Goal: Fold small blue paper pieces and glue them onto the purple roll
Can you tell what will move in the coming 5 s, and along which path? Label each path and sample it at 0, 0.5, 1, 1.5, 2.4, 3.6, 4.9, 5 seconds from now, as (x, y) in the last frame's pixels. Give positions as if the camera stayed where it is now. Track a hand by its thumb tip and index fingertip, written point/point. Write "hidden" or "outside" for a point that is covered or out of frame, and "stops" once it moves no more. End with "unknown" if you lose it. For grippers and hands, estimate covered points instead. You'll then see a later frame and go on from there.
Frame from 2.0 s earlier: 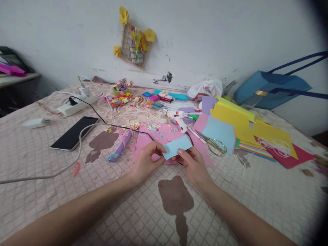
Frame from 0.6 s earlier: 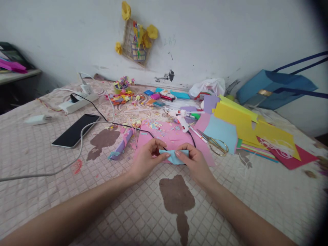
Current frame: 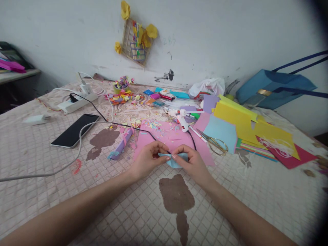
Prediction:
small light blue paper piece: (174, 160) (173, 161) (173, 166) (176, 163) (177, 164) stops
left hand: (172, 158)/(169, 151) (173, 159)/(169, 150) (173, 162)/(171, 154) (172, 158)/(168, 160) (173, 160)/(168, 162) (171, 155)/(169, 160) (170, 151)/(170, 162) (172, 157)/(169, 162)
right hand: (174, 155)/(174, 157) (174, 156)/(172, 156) (172, 161)/(173, 165) (176, 154)/(175, 160) (176, 153)/(177, 161) stops

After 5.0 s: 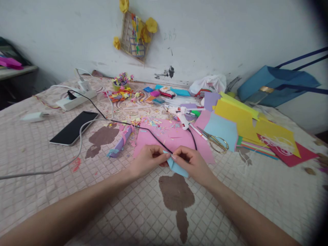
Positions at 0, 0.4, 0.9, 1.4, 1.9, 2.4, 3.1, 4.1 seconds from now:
small light blue paper piece: (176, 165) (176, 165) (175, 164) (176, 162) (176, 164) (176, 167) (172, 153) (175, 154)
gold-handled scissors: (214, 140) (214, 140) (214, 140) (214, 140) (214, 140) (214, 140) (211, 138) (188, 146)
left hand: (172, 155)/(169, 160) (172, 155)/(168, 161) (173, 158)/(169, 165) (177, 170)/(171, 171) (178, 170)/(173, 172) (173, 159)/(168, 164) (165, 145)/(159, 151) (168, 148)/(163, 153)
right hand: (174, 155)/(175, 161) (173, 156)/(175, 162) (174, 155)/(175, 160) (175, 153)/(177, 159) (174, 154)/(178, 160) (173, 156)/(176, 163) (207, 137)/(210, 139) (180, 151)/(184, 153)

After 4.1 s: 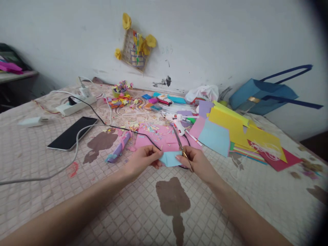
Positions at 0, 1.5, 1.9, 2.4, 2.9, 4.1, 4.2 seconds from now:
small light blue paper piece: (171, 159) (162, 140) (162, 141) (162, 141) (162, 141) (159, 148) (159, 149)
light blue paper offcut: hidden hidden hidden hidden hidden (168, 144) (168, 152)
gold-handled scissors: (183, 151) (169, 163) (169, 163) (169, 163) (169, 164) (168, 162) (170, 161)
left hand: (165, 153)/(160, 158) (155, 140)/(152, 144) (156, 141)/(152, 145) (155, 141)/(152, 144) (156, 141)/(152, 144) (159, 145)/(155, 149) (160, 145)/(155, 149)
right hand: (176, 156)/(180, 158) (168, 167)/(169, 175) (168, 166)/(168, 175) (168, 166)/(168, 175) (168, 167)/(170, 176) (167, 167)/(172, 178) (168, 164)/(172, 173)

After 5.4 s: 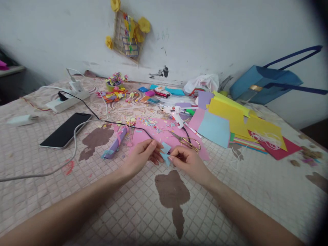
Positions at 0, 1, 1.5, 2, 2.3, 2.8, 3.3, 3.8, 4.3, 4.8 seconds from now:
left hand: (160, 143)/(163, 150) (166, 157)/(164, 151) (159, 159)/(167, 152) (167, 156)/(165, 156) (167, 154)/(163, 156) (168, 156)/(166, 154) (165, 153)/(161, 156) (167, 155)/(161, 150) (168, 156)/(164, 151) (168, 157)/(166, 160)
right hand: (170, 158)/(173, 163) (171, 152)/(173, 156) (176, 154)/(170, 151) (172, 155)/(173, 157) (171, 157)/(172, 155) (171, 154)/(173, 158) (170, 155)/(173, 159) (168, 156)/(169, 156) (168, 156)/(172, 161) (169, 157)/(172, 161)

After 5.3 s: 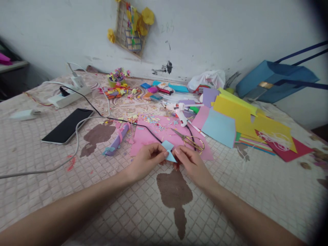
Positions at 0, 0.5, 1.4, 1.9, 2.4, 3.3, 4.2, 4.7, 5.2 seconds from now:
left hand: (169, 153)/(167, 158) (168, 152)/(166, 156) (170, 155)/(167, 160) (172, 158)/(171, 160) (171, 156)/(170, 161) (173, 156)/(170, 161) (176, 166)/(172, 170) (177, 169)/(171, 169) (167, 148)/(165, 158)
right hand: (175, 151)/(175, 161) (170, 157)/(175, 162) (173, 152)/(173, 159) stops

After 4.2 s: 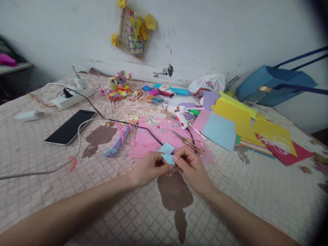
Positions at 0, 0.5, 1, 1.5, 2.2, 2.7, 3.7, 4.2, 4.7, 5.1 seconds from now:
small light blue paper piece: (169, 159) (169, 158) (170, 160) (168, 156) (169, 156) (169, 154) stops
left hand: (176, 168)/(173, 172) (178, 172)/(172, 171) (168, 150)/(166, 160) (167, 148)/(163, 157) (170, 153)/(167, 154) (169, 159)/(166, 154) (163, 157)/(170, 152) (164, 155)/(166, 151) (170, 156)/(167, 155) (171, 155)/(164, 154)
right hand: (174, 156)/(177, 162) (174, 155)/(178, 162) (174, 155)/(178, 162) (172, 157)/(174, 165) (175, 153)/(176, 161) (174, 155)/(174, 158) (180, 153)/(176, 150) (180, 156)/(174, 152) (176, 156)/(175, 156) (174, 155)/(177, 157)

